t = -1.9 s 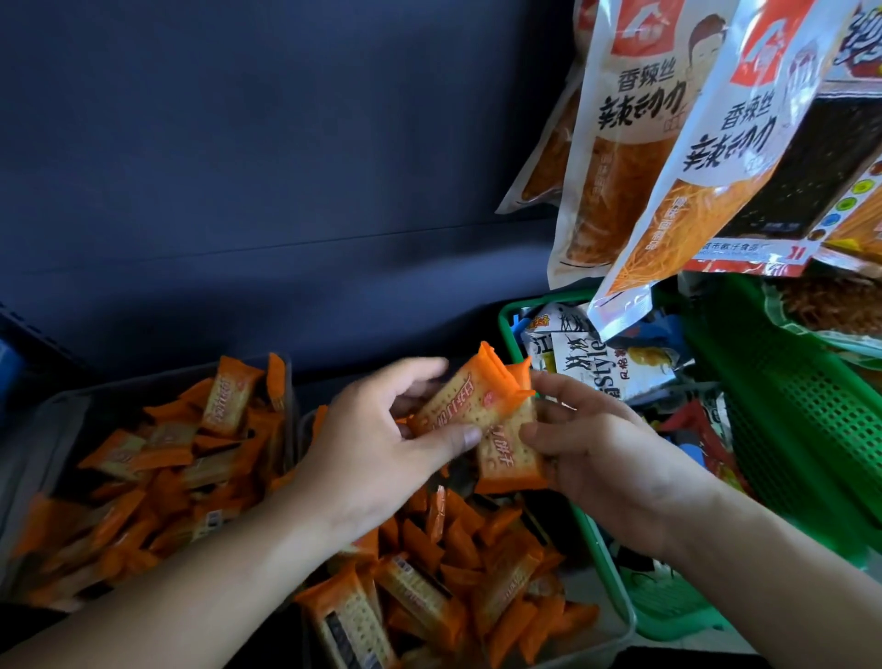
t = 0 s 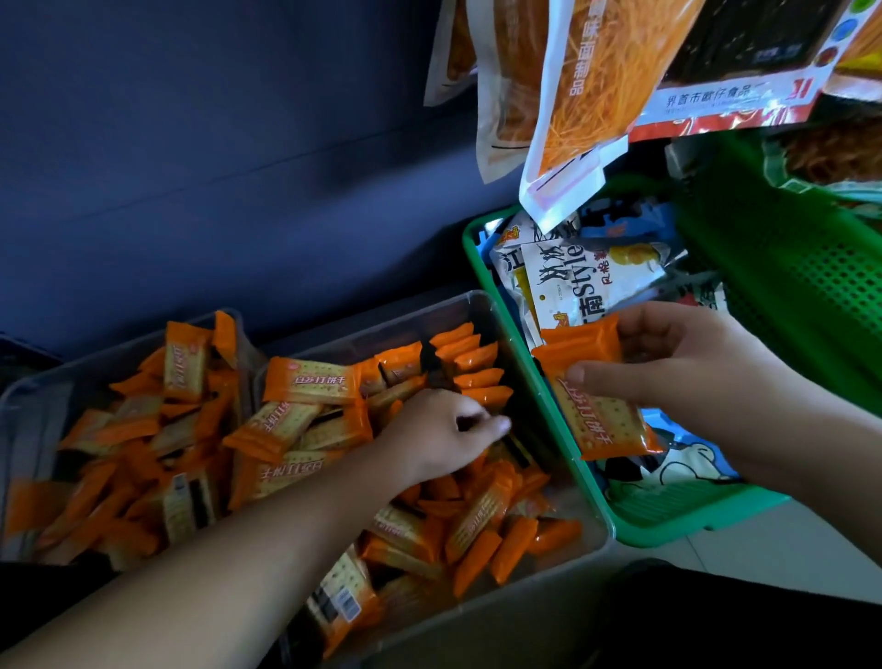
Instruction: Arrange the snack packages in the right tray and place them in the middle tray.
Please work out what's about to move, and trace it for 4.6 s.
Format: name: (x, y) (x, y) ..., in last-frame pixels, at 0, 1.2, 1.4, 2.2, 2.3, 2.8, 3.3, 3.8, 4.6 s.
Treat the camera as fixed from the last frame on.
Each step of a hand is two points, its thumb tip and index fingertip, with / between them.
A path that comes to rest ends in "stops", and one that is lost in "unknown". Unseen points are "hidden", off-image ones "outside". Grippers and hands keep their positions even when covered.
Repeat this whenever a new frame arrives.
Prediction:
pair of orange cracker packets: (595, 393) (580, 399) (586, 400) (612, 406) (609, 403) (572, 389) (488, 418) (493, 401) hidden
orange cracker packet: hidden hidden hidden (522, 462) (523, 462) (508, 479) (457, 479) (423, 445) (497, 419)
left hand: (508, 420)/(492, 436) (500, 394)/(459, 369) (500, 398)/(468, 391) (536, 490)/(516, 411) (527, 489)/(519, 419) (474, 487)/(489, 485) (415, 508)/(438, 462) (403, 478)/(402, 449) (470, 485)/(454, 402)
right hand: (567, 378)/(579, 347) (552, 384)/(563, 359) (558, 384)/(571, 357) (592, 394)/(602, 364) (592, 386)/(599, 360) (559, 386)/(571, 354) (490, 443)/(479, 393) (522, 447)/(503, 406) (520, 402)/(518, 377)

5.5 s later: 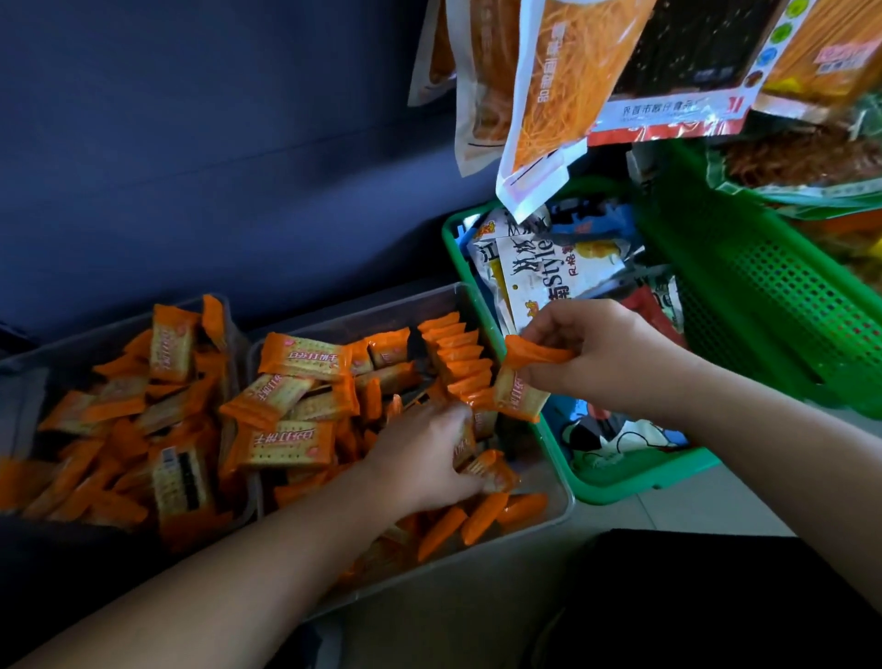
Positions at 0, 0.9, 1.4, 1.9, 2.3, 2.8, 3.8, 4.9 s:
orange cracker packet: (526, 379) (474, 428) (475, 417) (466, 428) (475, 427) stops
bunch of orange cracker packets: (466, 441) (364, 452) (343, 430) (314, 522) (390, 505) stops
orange cracker packet: hidden hidden hidden hidden hidden hidden (449, 414) (538, 369)
left hand: (497, 483)/(479, 411) (402, 447)/(383, 409) (383, 417)/(366, 385) (355, 477)/(338, 425) (452, 427)/(437, 357) (447, 388)/(456, 360) (403, 428)/(417, 415) (440, 414)/(434, 386)
right hand: (522, 372)/(523, 355) (502, 446)/(470, 401) (492, 438)/(467, 385) (462, 429)/(462, 389) (491, 391)/(494, 346) (512, 382)/(517, 373) (473, 442)/(434, 380) (524, 366)/(547, 359)

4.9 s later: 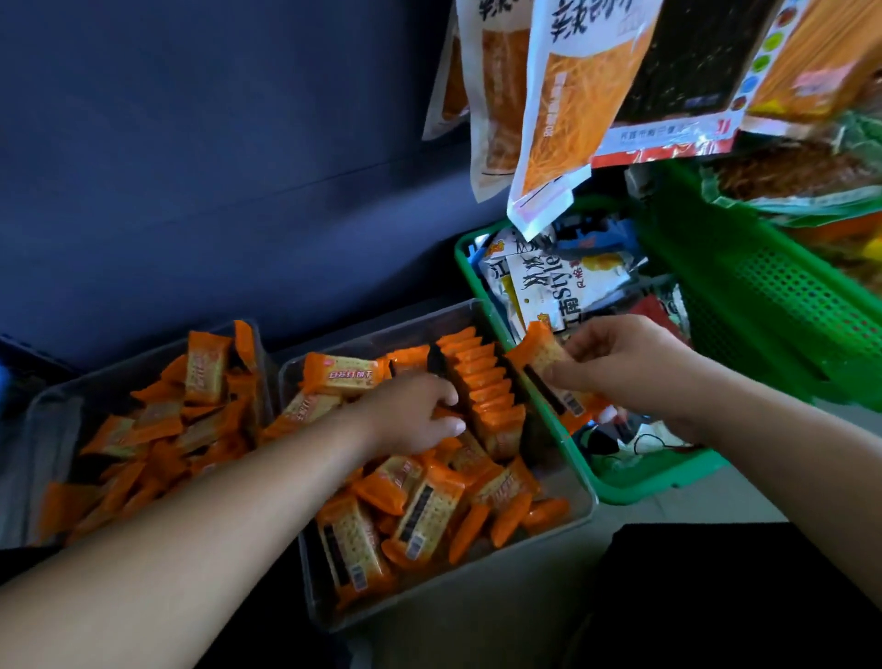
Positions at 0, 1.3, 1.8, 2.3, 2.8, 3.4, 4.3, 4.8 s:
orange cracker packet: (557, 377) (542, 390) (526, 381) (521, 393) (517, 385) (493, 393) (581, 401) (579, 396)
orange cracker packet: hidden (466, 458) (413, 393) (421, 396) hidden hidden (411, 391) (411, 391)
left hand: (464, 424)/(456, 398) (452, 475)/(459, 437) (404, 417)/(403, 380) (419, 371)/(401, 363) (482, 392)/(474, 381) (488, 423)/(494, 390) (564, 515)/(520, 452) (521, 529)/(529, 447)
right hand: (544, 373)/(565, 367) (527, 389)/(542, 380) (514, 380)/(526, 368) (508, 392)/(522, 380) (509, 390)/(525, 382) (523, 361)/(533, 335) (573, 379)/(582, 371) (568, 379)/(580, 369)

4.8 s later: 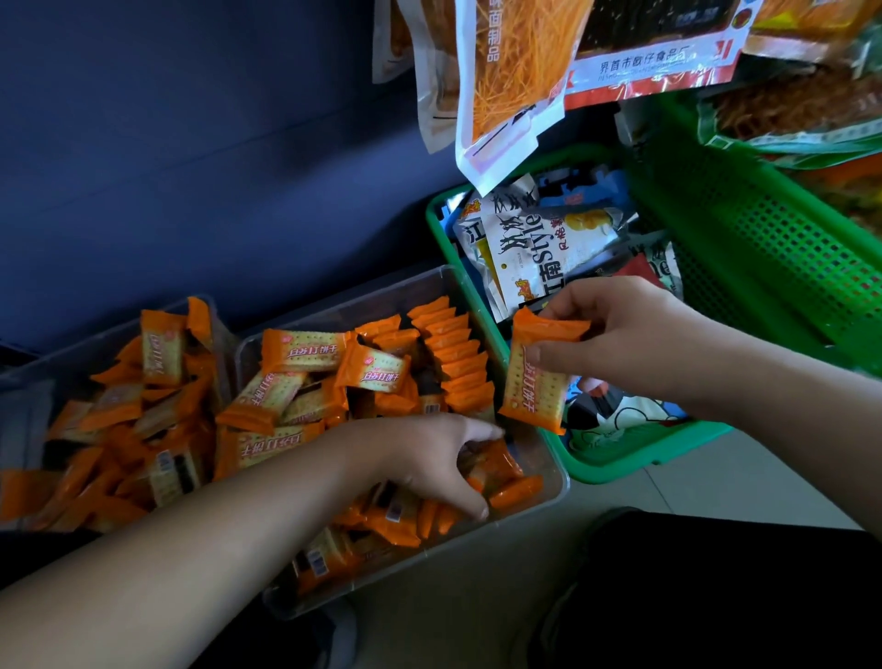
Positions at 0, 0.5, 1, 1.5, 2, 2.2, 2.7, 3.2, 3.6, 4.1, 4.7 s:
orange cracker packet: (540, 371) (527, 382) (504, 376) (495, 394) (541, 404) (540, 404) (531, 403) (532, 396) (520, 409) (476, 415) (475, 418)
bunch of orange cracker packets: (469, 483) (440, 489) (374, 432) (371, 344) (366, 402) (366, 402) (366, 402) (366, 402) hidden hidden hidden
pair of orange cracker packets: hidden (471, 473) (471, 473) (471, 473) (471, 473) (471, 473) (470, 487) (470, 452) (427, 416) (312, 438) (304, 435)
left hand: (486, 511)/(501, 423) (431, 488)/(466, 445) (376, 412)/(373, 402) (405, 387)/(415, 366) (492, 462)/(477, 428) (491, 467)/(477, 423) (476, 484)/(479, 438) (481, 460)/(477, 405) (433, 416)/(424, 372) (357, 422)/(336, 357) (351, 422)/(333, 375)
right hand: (529, 352)/(543, 340) (513, 360)/(525, 348) (490, 355)/(502, 345) (481, 379)/(493, 367) (538, 393)/(552, 378) (533, 392)/(548, 375) (526, 389)/(538, 372) (531, 388)/(538, 371) (517, 397)/(516, 376) (499, 445)/(491, 394) (485, 420)/(453, 402)

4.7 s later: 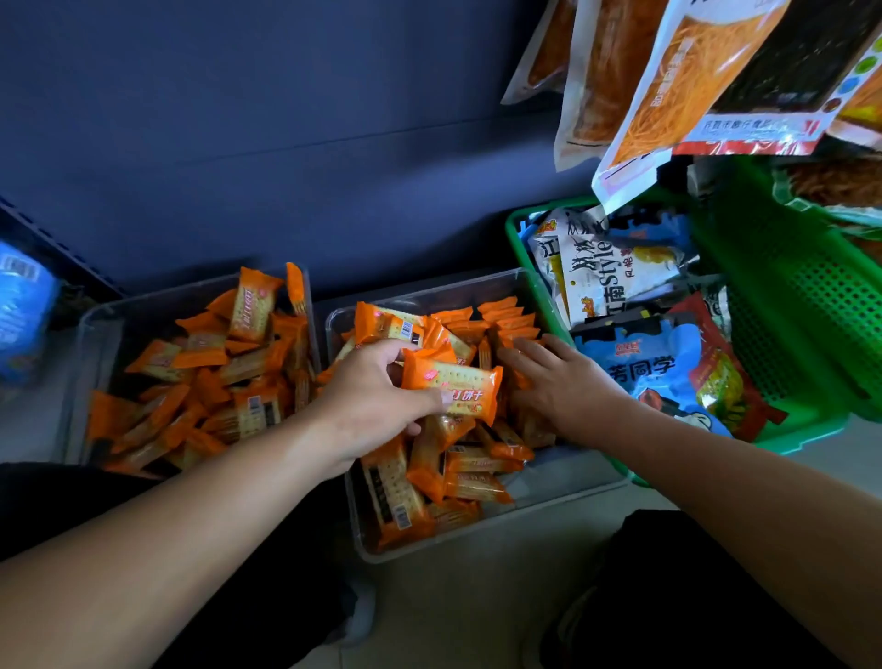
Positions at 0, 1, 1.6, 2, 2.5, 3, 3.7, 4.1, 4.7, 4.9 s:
orange cracker packet: (531, 417) (553, 421) hidden hidden hidden hidden hidden hidden hidden hidden
pair of orange cracker packets: (453, 388) (478, 377) (564, 361) (557, 423) (556, 445) (549, 438) (559, 452) hidden hidden hidden
orange cracker packet: hidden (509, 443) (509, 443) (509, 443) (509, 456) (492, 409) (557, 410) (550, 449) (554, 457) (554, 464)
left hand: (455, 392)/(436, 351) (479, 402)/(475, 338) (544, 383)/(530, 357) (503, 415)/(503, 400) (519, 462)/(524, 434) (467, 376)/(475, 369) (513, 419)/(524, 392) (495, 439)/(504, 420) (496, 480)/(497, 477) (509, 520)/(493, 522)
right hand: (544, 419)/(514, 399) (575, 350)/(575, 339) (568, 326)/(561, 319) (545, 425)/(544, 395) (591, 462)/(570, 435) (568, 457)/(551, 411) (580, 390)/(589, 370) (574, 457)/(567, 441) (556, 440)/(548, 423) (542, 474)/(547, 465)

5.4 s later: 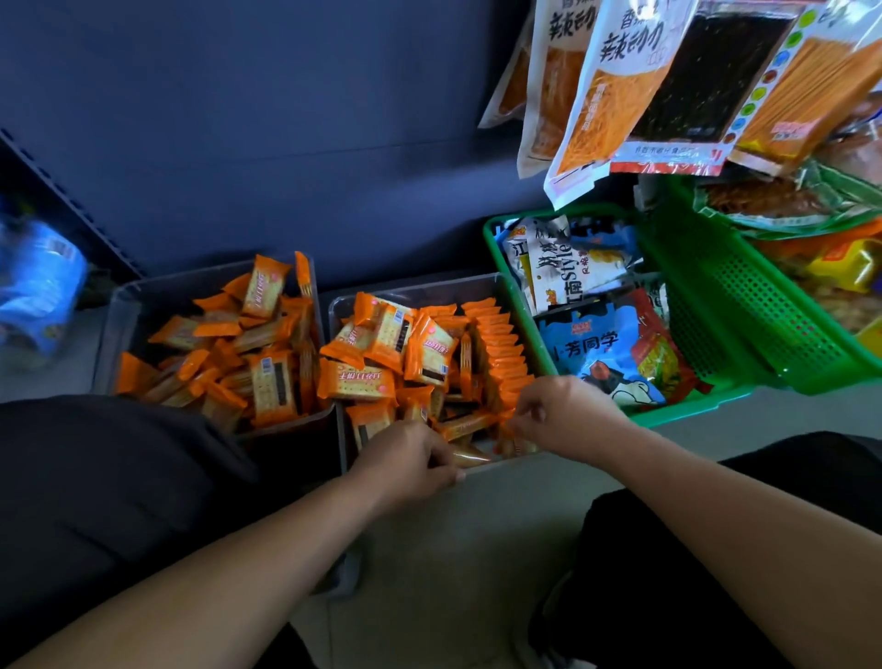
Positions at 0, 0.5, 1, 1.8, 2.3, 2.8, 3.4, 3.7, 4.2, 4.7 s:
clear plastic tray: (441, 383) (449, 380) (447, 382) (457, 395) stops
orange cracker packet: hidden hidden hidden hidden hidden (442, 369) (449, 362) (465, 330) (488, 291) (498, 284)
orange cracker packet: hidden hidden hidden hidden hidden (459, 331) (445, 336) (437, 305) (450, 291) (449, 268)
left hand: (464, 469)/(450, 474) (530, 437)/(519, 426) (528, 423)/(509, 417) (416, 359)/(420, 332) (466, 309)/(455, 297) (471, 338)/(445, 322) (444, 335)/(449, 329) (447, 310)/(457, 283) (444, 275)/(452, 257) (436, 253)/(439, 233)
right hand: (506, 422)/(524, 426) (547, 396)/(566, 387) (541, 391)/(556, 388) (481, 326)/(489, 326) (498, 321)/(504, 328) (497, 328)/(501, 331) (494, 336)/(490, 333) (469, 323)/(458, 309) (500, 281)/(499, 286) (507, 271)/(503, 280)

